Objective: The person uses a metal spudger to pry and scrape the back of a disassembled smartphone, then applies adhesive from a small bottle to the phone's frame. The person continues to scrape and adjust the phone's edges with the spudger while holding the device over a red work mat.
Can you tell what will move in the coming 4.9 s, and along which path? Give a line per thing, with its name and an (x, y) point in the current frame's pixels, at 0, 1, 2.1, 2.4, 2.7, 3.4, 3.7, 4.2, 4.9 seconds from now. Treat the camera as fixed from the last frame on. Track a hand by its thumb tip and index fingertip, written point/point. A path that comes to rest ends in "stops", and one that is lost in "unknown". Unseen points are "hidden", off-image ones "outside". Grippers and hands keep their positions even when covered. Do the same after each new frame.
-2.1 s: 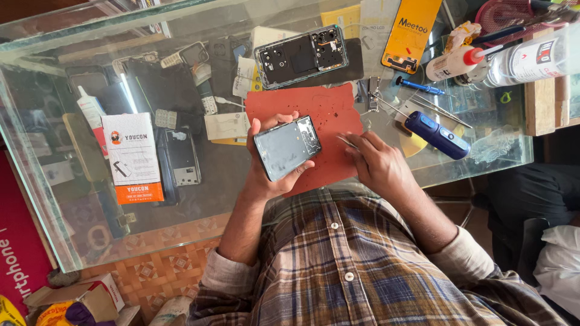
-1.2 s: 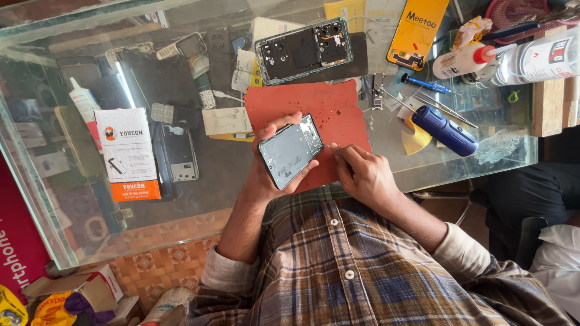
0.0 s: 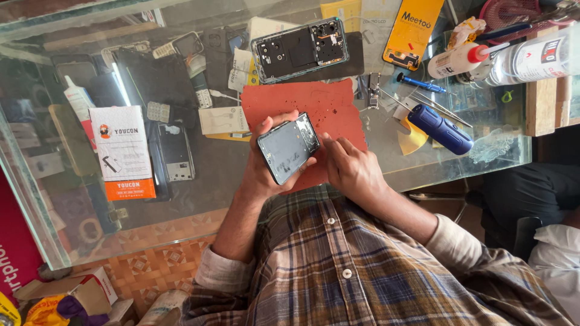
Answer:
dark smartphone frame with silver patch: (288, 148) (287, 146) (282, 142) (289, 148) (288, 147) (291, 149) (290, 150) (280, 143) (270, 126)
left hand: (315, 162)/(266, 119) (314, 162)/(262, 118) (310, 159)/(265, 113) (315, 164)/(270, 123) (315, 163)/(267, 120) (316, 163)/(273, 124) (316, 163)/(272, 126) (310, 160)/(266, 116) (283, 124)/(234, 98)
right hand: (333, 157)/(326, 137) (325, 147)/(320, 125) (323, 132)/(315, 114) (332, 145)/(321, 130) (331, 146)/(323, 132) (334, 154)/(326, 139) (335, 159)/(328, 143) (321, 133)/(315, 113) (327, 134)/(314, 114)

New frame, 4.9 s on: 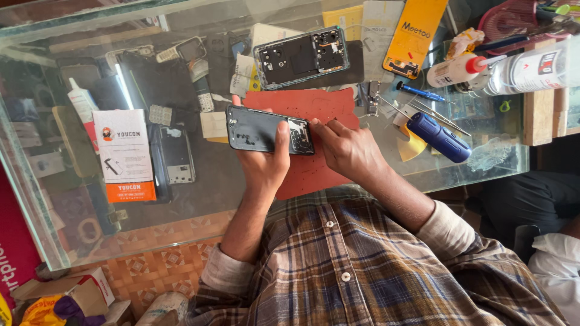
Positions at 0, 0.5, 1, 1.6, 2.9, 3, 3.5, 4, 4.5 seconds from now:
dark smartphone frame with silver patch: (270, 131) (271, 132) (272, 130) (277, 133) (282, 133) (282, 133) (282, 132) stops
thin metal spudger: hidden hidden hidden (330, 162) (336, 164) (336, 163) (335, 162) (335, 161) (345, 130)
left hand: (283, 129)/(236, 103) (276, 123)/(256, 108) (275, 122)/(245, 97) (278, 123)/(249, 94) (282, 123)/(253, 94) (282, 124)/(254, 94) (282, 122)/(254, 93) (284, 121)/(255, 91) (286, 117)/(257, 85)
right hand: (327, 139)/(315, 120) (327, 159)/(318, 141) (331, 161)/(322, 142) (334, 168)/(325, 152) (340, 172)/(332, 156) (340, 172)/(332, 157) (340, 171)/(330, 154) (339, 168)/(330, 154) (347, 135)/(344, 124)

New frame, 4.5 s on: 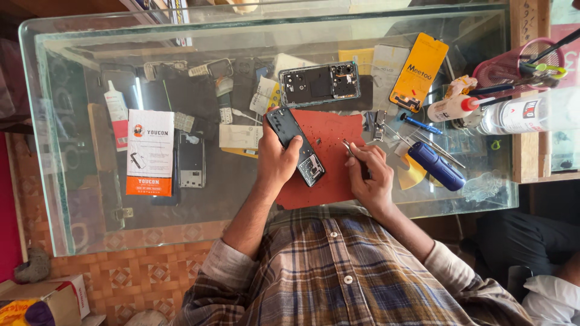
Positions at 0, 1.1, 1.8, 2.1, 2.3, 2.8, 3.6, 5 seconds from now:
thin metal spudger: (351, 152) hidden hidden hidden hidden hidden hidden (335, 185)
left hand: (297, 136)/(275, 105) (295, 126)/(283, 101) (299, 127)/(291, 102) (300, 126)/(290, 100) (300, 127)/(291, 99) (300, 127)/(289, 99) (298, 131)/(295, 101) (299, 130)/(280, 92)
right hand: (352, 157)/(351, 146) (300, 109)/(297, 101) (303, 110)/(300, 102) (303, 111)/(299, 102) (303, 109)/(300, 101) (304, 111)/(299, 102) (311, 116)/(306, 110) (334, 188)/(331, 178)

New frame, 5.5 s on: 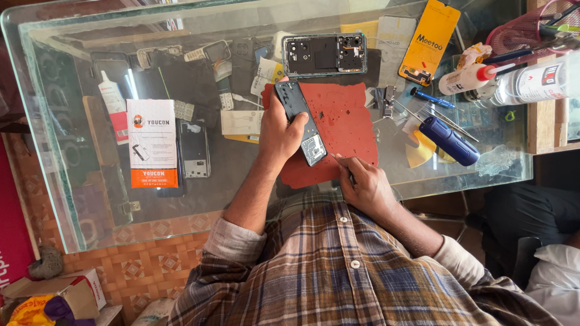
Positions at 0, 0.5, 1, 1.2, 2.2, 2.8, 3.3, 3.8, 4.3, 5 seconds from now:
right hand: (342, 168)/(340, 162) (340, 168)/(334, 152) (335, 157)/(329, 142) (334, 155)/(329, 141) (326, 135)/(321, 120) (316, 106)/(312, 96) (308, 95)/(305, 87) (317, 102)/(311, 95) (319, 104)/(313, 97) (340, 155)/(333, 147)

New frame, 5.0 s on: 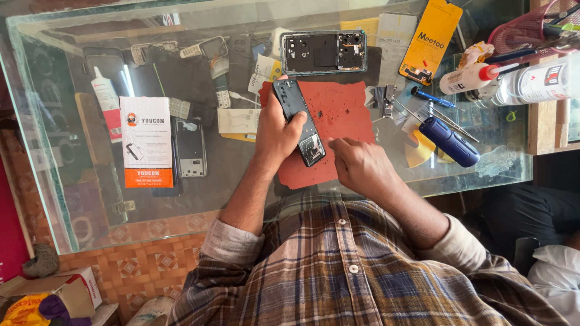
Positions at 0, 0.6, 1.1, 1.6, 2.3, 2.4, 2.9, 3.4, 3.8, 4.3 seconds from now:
right hand: (338, 155)/(332, 146) (341, 168)/(335, 155) (321, 122)/(316, 110) (320, 118)/(312, 101) (308, 97)/(301, 84) (312, 96)/(303, 84) (316, 107)/(311, 97) (338, 157)/(330, 146) (322, 129)/(317, 116) (337, 159)/(332, 150)

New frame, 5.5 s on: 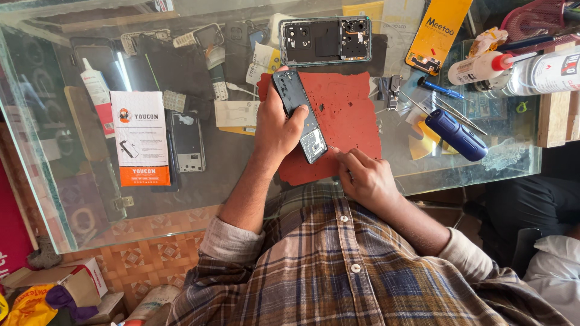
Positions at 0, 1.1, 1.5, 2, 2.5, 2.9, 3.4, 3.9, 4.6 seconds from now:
thin metal spudger: (342, 159) (332, 122) (328, 107) (319, 89) (319, 92) hidden hidden hidden (343, 161)
right hand: (343, 165)/(336, 151) (328, 132)/(322, 121) (330, 112)/(333, 97) (312, 87)/(310, 77) (316, 91)/(310, 82) (319, 98)/(314, 91) (327, 119)/(324, 113) (343, 166)/(338, 157) (343, 165)/(340, 158)

